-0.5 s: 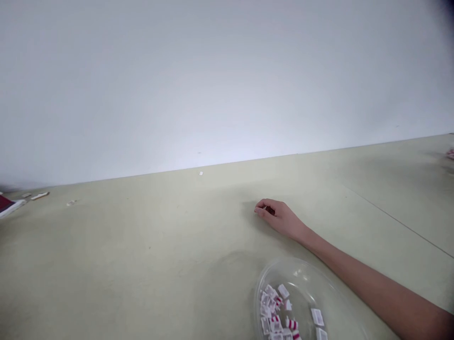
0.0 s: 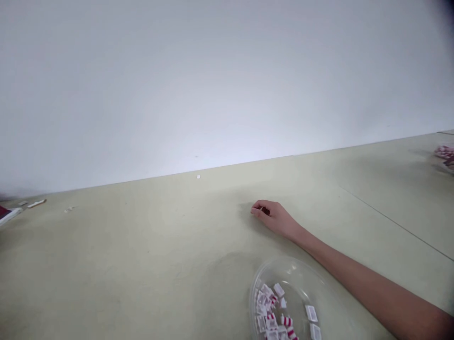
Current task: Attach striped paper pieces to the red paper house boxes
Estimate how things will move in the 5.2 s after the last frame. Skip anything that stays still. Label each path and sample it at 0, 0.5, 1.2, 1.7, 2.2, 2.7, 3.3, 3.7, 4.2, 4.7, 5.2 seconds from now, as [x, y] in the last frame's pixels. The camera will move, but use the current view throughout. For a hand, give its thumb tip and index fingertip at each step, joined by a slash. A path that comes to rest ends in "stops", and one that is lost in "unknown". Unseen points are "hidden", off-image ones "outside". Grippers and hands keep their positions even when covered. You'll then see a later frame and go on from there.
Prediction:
red paper house with dark roof: hidden hidden hidden hidden hidden outside [398, 187] [396, 191] [399, 192] [351, 188] [277, 207]
right hand: [255, 209]/[254, 216] [255, 209]/[254, 213] [260, 219]/[255, 218] [277, 192]/[271, 192] [414, 166]/[443, 171] [425, 180]/[443, 176] [400, 180]/[415, 170] [426, 172]/outside [386, 180]/[397, 178] [346, 170]/[343, 169] [272, 191]/[272, 186]

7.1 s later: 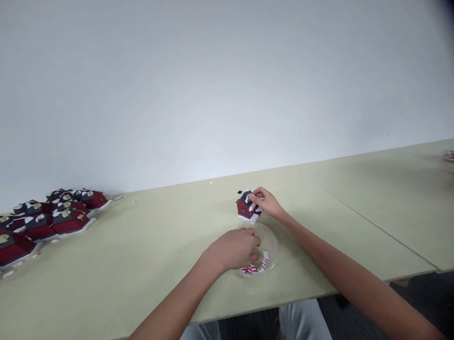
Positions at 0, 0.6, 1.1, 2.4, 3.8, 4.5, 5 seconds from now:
small red-and-white striped paper piece: hidden hidden [237, 201] [237, 204] [239, 206] [241, 208] [241, 210]
left hand: [252, 256]/[256, 253] [252, 246]/[256, 250] [239, 199]/[240, 201] [239, 201]/[239, 205] [241, 201]/[238, 206] [243, 206]/[239, 208] [243, 208]/[239, 209]

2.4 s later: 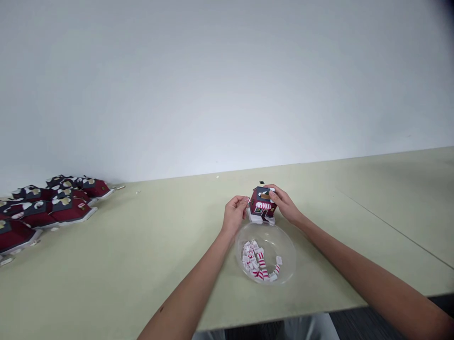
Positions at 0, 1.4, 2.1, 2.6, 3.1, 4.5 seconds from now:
small red-and-white striped paper piece: [248, 200] [250, 203] [252, 205] [252, 207] [255, 206] [260, 208]
left hand: [250, 197]/[249, 202] [253, 198]/[248, 203] [254, 203]/[249, 204] [255, 205]/[249, 206] [258, 206]/[252, 207] [261, 207]/[252, 190]

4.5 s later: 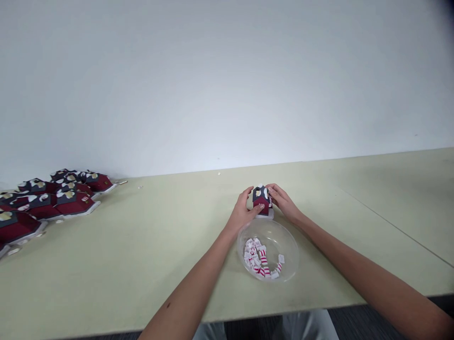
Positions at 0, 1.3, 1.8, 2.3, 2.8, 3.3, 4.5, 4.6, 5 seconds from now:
red paper house with dark roof: [262, 201] [259, 201] [258, 201] [259, 200] [258, 201] [257, 200] [255, 198] stops
right hand: [269, 188]/[265, 191] [266, 189]/[260, 191] [266, 189]/[259, 190] [265, 189]/[258, 190] [264, 191]/[257, 189] [265, 190]/[262, 191] [261, 194]/[258, 193] stops

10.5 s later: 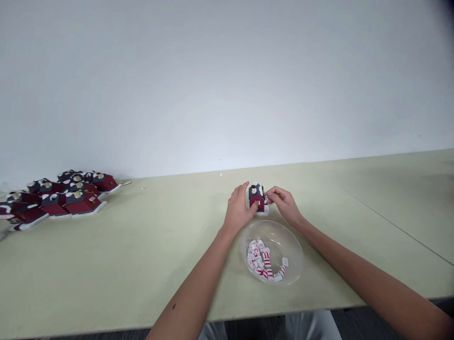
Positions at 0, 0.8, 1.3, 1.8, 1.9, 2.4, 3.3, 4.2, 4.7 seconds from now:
small red-and-white striped paper piece: [258, 202] [256, 203] [254, 202] [251, 204] [252, 204] [250, 203] [247, 201] hidden hidden
right hand: [267, 192]/[266, 197] [266, 194]/[265, 200] [266, 195]/[265, 200] [264, 197]/[263, 202] [266, 195]/[264, 200] [263, 198]/[259, 189] [274, 195]/[266, 190] [278, 191]/[268, 190] [276, 190]/[268, 189]

